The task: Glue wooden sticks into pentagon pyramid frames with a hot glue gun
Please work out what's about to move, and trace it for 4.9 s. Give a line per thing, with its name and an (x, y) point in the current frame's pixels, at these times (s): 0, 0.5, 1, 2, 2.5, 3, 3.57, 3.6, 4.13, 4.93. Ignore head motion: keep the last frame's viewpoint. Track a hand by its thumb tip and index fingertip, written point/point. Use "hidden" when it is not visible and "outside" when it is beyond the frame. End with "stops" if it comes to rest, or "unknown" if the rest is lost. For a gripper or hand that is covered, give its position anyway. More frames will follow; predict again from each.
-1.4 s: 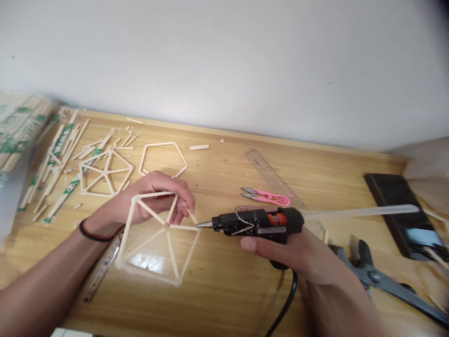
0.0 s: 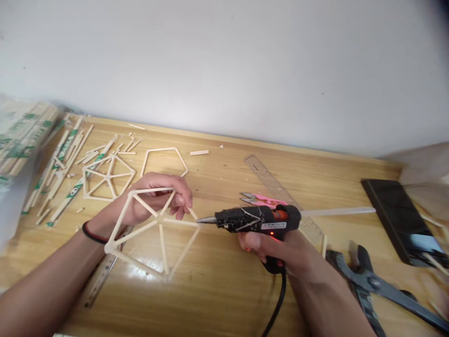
black hot glue gun: (260, 221) (259, 218) (263, 214) (263, 214) (263, 215) (262, 215) (263, 212) (264, 210) (286, 195) (269, 201)
pentagon stick frame with spokes: (156, 230) (155, 226) (155, 222) (157, 220) (158, 219) (159, 218) (163, 211) (165, 209) (182, 157) (176, 172)
left hand: (183, 200)/(188, 208) (185, 196)/(186, 204) (185, 194)/(185, 199) (188, 192)/(187, 199) (186, 193)/(187, 197) (187, 194)/(187, 197) (186, 192)/(187, 194) (186, 193)/(186, 193) (197, 181)/(190, 199) (199, 193)/(190, 205)
right hand: (242, 238)/(245, 246) (243, 233)/(242, 241) (244, 227)/(245, 238) (244, 228)/(245, 240) (242, 227)/(248, 241) (240, 228)/(249, 239) (242, 222)/(243, 232) (243, 221)/(243, 232) (256, 201)/(251, 217) (246, 209)/(250, 226)

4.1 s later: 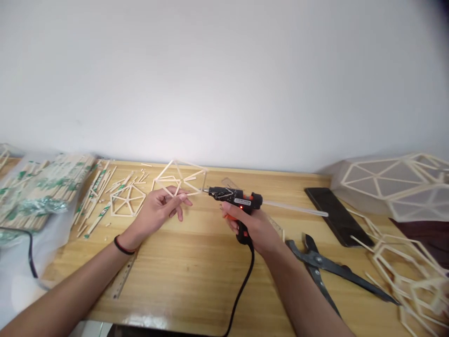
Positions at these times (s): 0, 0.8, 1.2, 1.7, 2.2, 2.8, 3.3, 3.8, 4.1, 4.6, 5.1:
pentagon stick frame with spokes: (180, 182) (177, 192) stops
left hand: (188, 194)/(186, 208) (191, 202)/(187, 213) (191, 204)/(189, 213) stops
right hand: (220, 202)/(225, 217) (221, 211)/(229, 226) (223, 212)/(227, 225) (224, 210)/(226, 222) (223, 208)/(226, 221) (226, 211)/(226, 223) stops

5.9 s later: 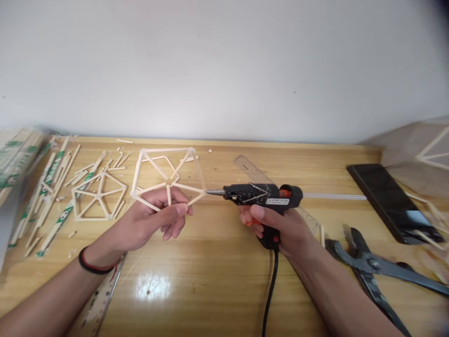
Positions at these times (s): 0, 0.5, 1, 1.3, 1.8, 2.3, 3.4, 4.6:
black hot glue gun: (265, 196) (263, 200) (261, 199) (262, 197) (274, 190) (266, 205) (232, 200) (186, 232)
pentagon stick frame with spokes: (168, 182) (170, 183) (172, 184) (171, 184) (166, 182) (173, 187) (172, 180) (210, 219)
left hand: (190, 205)/(187, 217) (189, 207)/(188, 218) (193, 206)/(192, 215) (191, 204)/(193, 213) (190, 202)/(189, 212) (190, 202)/(190, 210) (190, 203)/(190, 212) (199, 233)/(199, 237)
right hand: (249, 208)/(245, 221) (246, 214)/(244, 225) (243, 210)/(240, 222) (246, 210)/(243, 224) (253, 201)/(251, 215) (233, 209)/(242, 213) (228, 207)/(232, 205) (229, 213)/(229, 223)

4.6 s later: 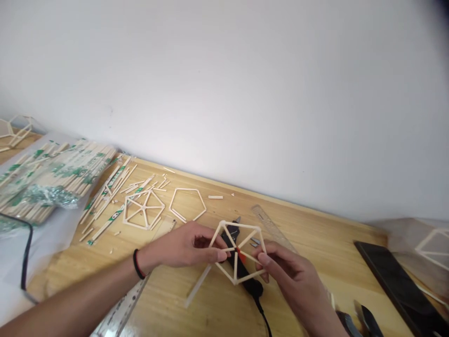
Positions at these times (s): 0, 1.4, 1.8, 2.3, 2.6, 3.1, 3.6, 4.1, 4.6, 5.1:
black hot glue gun: (237, 251) (237, 251) (237, 251) (237, 251) (234, 252) (291, 241) (296, 241) (344, 270) (323, 263) (267, 251)
pentagon stick frame with spokes: (236, 251) (221, 264) (219, 238) (214, 228) (206, 219) (211, 261) (212, 271) stops
left hand: (230, 258)/(225, 265) (226, 271)/(215, 273) (227, 241)/(215, 249) (222, 233)/(214, 232) (212, 223)/(203, 219) (216, 265)/(217, 247) (224, 295)/(234, 257) (202, 300)/(226, 252) (203, 311)/(227, 260) (204, 306)/(205, 271)
right hand: (254, 250)/(250, 260) (243, 266)/(235, 260) (258, 245)/(246, 248) (222, 270)/(234, 254) (241, 274)/(231, 255) (268, 243)/(263, 244) (260, 241)/(254, 244) (264, 244)/(261, 250) (254, 245)/(249, 247) (234, 260)/(242, 264)

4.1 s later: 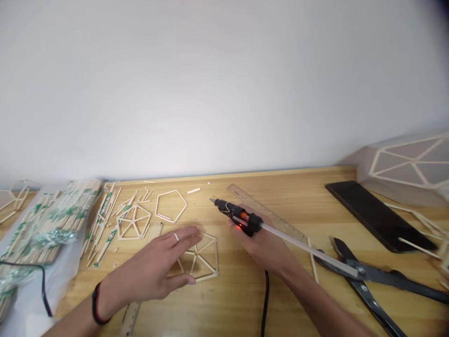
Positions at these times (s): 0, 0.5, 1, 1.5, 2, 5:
black hot glue gun: (240, 217) (235, 218) (216, 229) (224, 219) (221, 220) outside
pentagon stick frame with spokes: (196, 256) (196, 255) (201, 259) (204, 261) (204, 260) (194, 247)
left hand: (194, 281)/(205, 236) (197, 289)/(208, 242) (197, 285)/(194, 258) (199, 281)/(200, 258) (199, 284)/(198, 257) (180, 228)/(179, 217)
right hand: (230, 219)/(232, 225) (225, 222)/(225, 225) (215, 240)/(224, 241) (230, 225)/(242, 232) (227, 226)/(240, 234) (298, 325)/(282, 305)

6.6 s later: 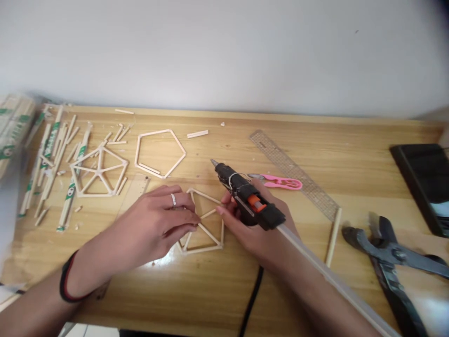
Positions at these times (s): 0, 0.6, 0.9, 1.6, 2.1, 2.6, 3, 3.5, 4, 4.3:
black hot glue gun: (248, 198) (243, 196) (243, 195) (240, 195) (233, 201) (234, 203) (233, 203) (232, 201) stops
left hand: (202, 224)/(203, 230) (199, 225)/(200, 233) (199, 222)/(199, 226) (198, 224)/(200, 225) (196, 225)/(196, 221) (197, 230)/(195, 222) (192, 234)/(189, 232) (193, 229)/(194, 228) (194, 221)/(195, 226) (195, 220)/(195, 224)
right hand: (217, 207)/(226, 201) (214, 209)/(226, 201) (215, 210)/(225, 201) (214, 209)/(225, 201) (206, 227)/(223, 205) (208, 224)/(224, 207) (205, 225)/(224, 206) (205, 222)/(222, 205) (210, 215)/(222, 205) (215, 211)/(223, 205)

